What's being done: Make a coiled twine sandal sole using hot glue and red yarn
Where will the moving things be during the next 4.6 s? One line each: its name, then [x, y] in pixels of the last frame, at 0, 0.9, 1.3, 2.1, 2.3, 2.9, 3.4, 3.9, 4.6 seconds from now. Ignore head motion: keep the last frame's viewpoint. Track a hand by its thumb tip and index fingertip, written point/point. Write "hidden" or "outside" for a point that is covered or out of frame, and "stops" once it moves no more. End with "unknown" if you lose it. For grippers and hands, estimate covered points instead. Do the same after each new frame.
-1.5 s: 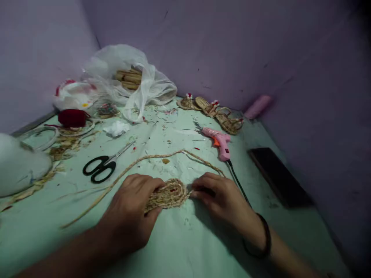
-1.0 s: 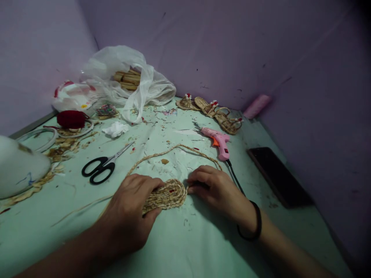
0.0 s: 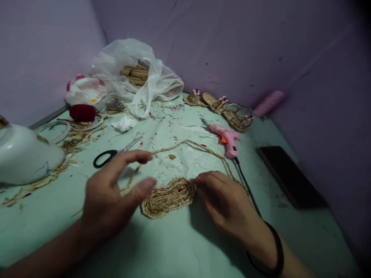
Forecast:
coiled twine sandal sole: [168, 198] [173, 195] [173, 194] [174, 194] [169, 194] [170, 192] [170, 193] [173, 192] [174, 192]
left hand: [152, 177]/[147, 159] [179, 204]/[179, 195] [163, 187]/[171, 188] [166, 206]/[174, 189] [162, 207]/[169, 188] [166, 203]/[166, 194] [166, 202]/[168, 195] [161, 202]/[168, 186] [161, 203]/[171, 184]
right hand: [203, 192]/[193, 186] [192, 200]/[189, 202] [189, 202]/[185, 205] [190, 205]/[187, 202] [183, 208]/[179, 207] [179, 208]/[173, 208] [178, 205]/[172, 205] [231, 175]/[232, 173] [200, 192]/[196, 195]

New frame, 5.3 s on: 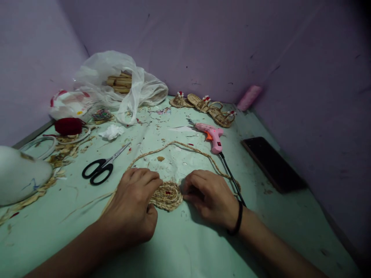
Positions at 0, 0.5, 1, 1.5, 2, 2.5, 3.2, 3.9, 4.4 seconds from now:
coiled twine sandal sole: [162, 195] [155, 193] [160, 193] stops
left hand: [149, 205]/[164, 186] [123, 185]/[127, 179] [144, 202]/[157, 194] [137, 184]/[136, 192] [135, 176]/[131, 189] [166, 249]/[148, 248] [176, 255]/[144, 249] [145, 196]/[150, 201] [158, 211]/[169, 211]
right hand: [187, 194]/[183, 192] [188, 200]/[174, 187] [179, 217]/[173, 181] [194, 185]/[189, 185] [208, 170]/[201, 179] [166, 274]/[162, 263] [179, 239]/[187, 254] [194, 189]/[178, 189] [184, 208]/[164, 208]

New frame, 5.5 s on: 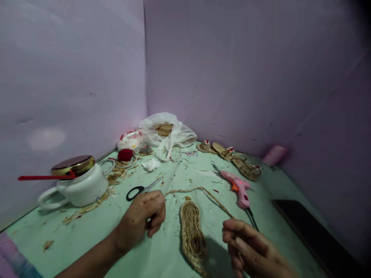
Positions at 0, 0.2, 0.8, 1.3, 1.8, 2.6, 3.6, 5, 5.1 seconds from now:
coiled twine sandal sole: [192, 234] [192, 234] [192, 234] [199, 228] [205, 228] [188, 204] [187, 204] [190, 206] [190, 206]
pink hot glue gun: [238, 185] [238, 185] [238, 185] [238, 185] [251, 179] [252, 251] [244, 249] [255, 240] [255, 239]
left hand: [162, 196]/[152, 217] [169, 227]/[159, 234] [183, 221]/[171, 237] [200, 225]/[182, 232] [202, 227]/[195, 223] [185, 204]/[188, 199] [184, 204]/[188, 200] [185, 206]/[189, 200] [185, 207]/[189, 202]

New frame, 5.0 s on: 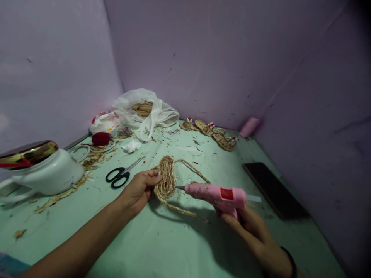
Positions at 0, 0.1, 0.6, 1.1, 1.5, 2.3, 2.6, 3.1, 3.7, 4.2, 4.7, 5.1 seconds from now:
coiled twine sandal sole: [166, 178] [166, 178] [167, 181] [168, 183] [169, 184] [169, 186] [170, 187] [170, 190] [161, 196] stops
pink hot glue gun: [221, 196] [221, 195] [221, 195] [222, 194] [220, 193] [223, 191] [224, 189] [230, 183] [221, 165] stops
left hand: [164, 180]/[167, 175] [164, 181]/[167, 176] [168, 182]/[172, 174] [169, 184]/[172, 179] [171, 185]/[173, 180] [171, 187]/[174, 181] [172, 187]/[175, 181] [171, 190]/[172, 186] [160, 195]/[159, 198] [157, 203]/[161, 204] [155, 209]/[157, 209] [155, 210]/[157, 210]
right hand: [223, 213]/[218, 211] [224, 213]/[219, 211] [225, 213]/[214, 203] [223, 211]/[212, 201] [225, 213]/[214, 205] [223, 208]/[218, 206] [224, 207]/[218, 206] [228, 198]/[223, 197] [216, 173]/[220, 174] [180, 230]/[180, 237] [177, 215]/[176, 221] [180, 208]/[176, 212]

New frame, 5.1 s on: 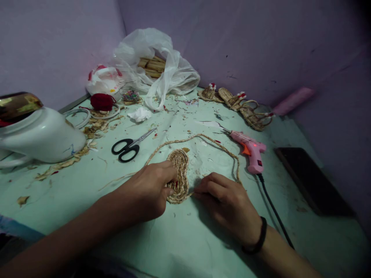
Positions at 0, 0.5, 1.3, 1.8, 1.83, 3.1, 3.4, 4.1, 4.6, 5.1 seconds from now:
coiled twine sandal sole: [179, 177] [178, 177] [179, 176] [180, 179] [181, 180] [184, 177] [185, 176] [186, 175] [187, 182] [184, 180]
left hand: [170, 190]/[173, 190] [168, 190]/[173, 190] [167, 189]/[177, 190] [170, 186]/[179, 190] [171, 185]/[179, 190] [179, 193]/[175, 188] [186, 187]/[177, 186] [187, 187]/[179, 189] [178, 195]/[178, 187] [176, 194]/[179, 192]
right hand: [200, 191]/[194, 195] [206, 192]/[195, 195] [194, 178]/[191, 178] [188, 185]/[195, 185] [187, 186]/[195, 186] [193, 189]/[199, 190] [200, 187]/[202, 191] [198, 180]/[204, 178] [195, 192]/[197, 174] [192, 193]/[184, 190]

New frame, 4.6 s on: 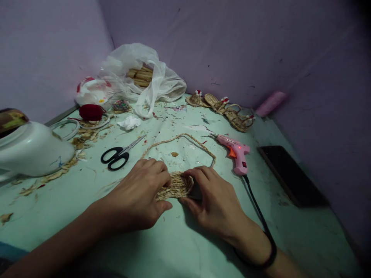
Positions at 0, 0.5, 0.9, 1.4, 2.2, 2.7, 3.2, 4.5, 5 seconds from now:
coiled twine sandal sole: [175, 186] [172, 184] [167, 183] [167, 183] [168, 182] [172, 184] [174, 184] [181, 167] [185, 167]
left hand: [166, 199]/[167, 191] [165, 198]/[168, 196] [165, 192]/[167, 180] [165, 192]/[169, 186] [163, 190]/[166, 186] [166, 192]/[171, 178] [167, 193]/[172, 175] [163, 173]/[169, 155] [178, 185]/[180, 173]
right hand: [183, 195]/[185, 177] [179, 196]/[172, 194] [176, 197]/[172, 196] [173, 195]/[168, 198] [172, 195]/[167, 195] [238, 162]/[233, 154] [208, 178]/[207, 170] [194, 196]/[192, 171] [187, 202]/[187, 174]

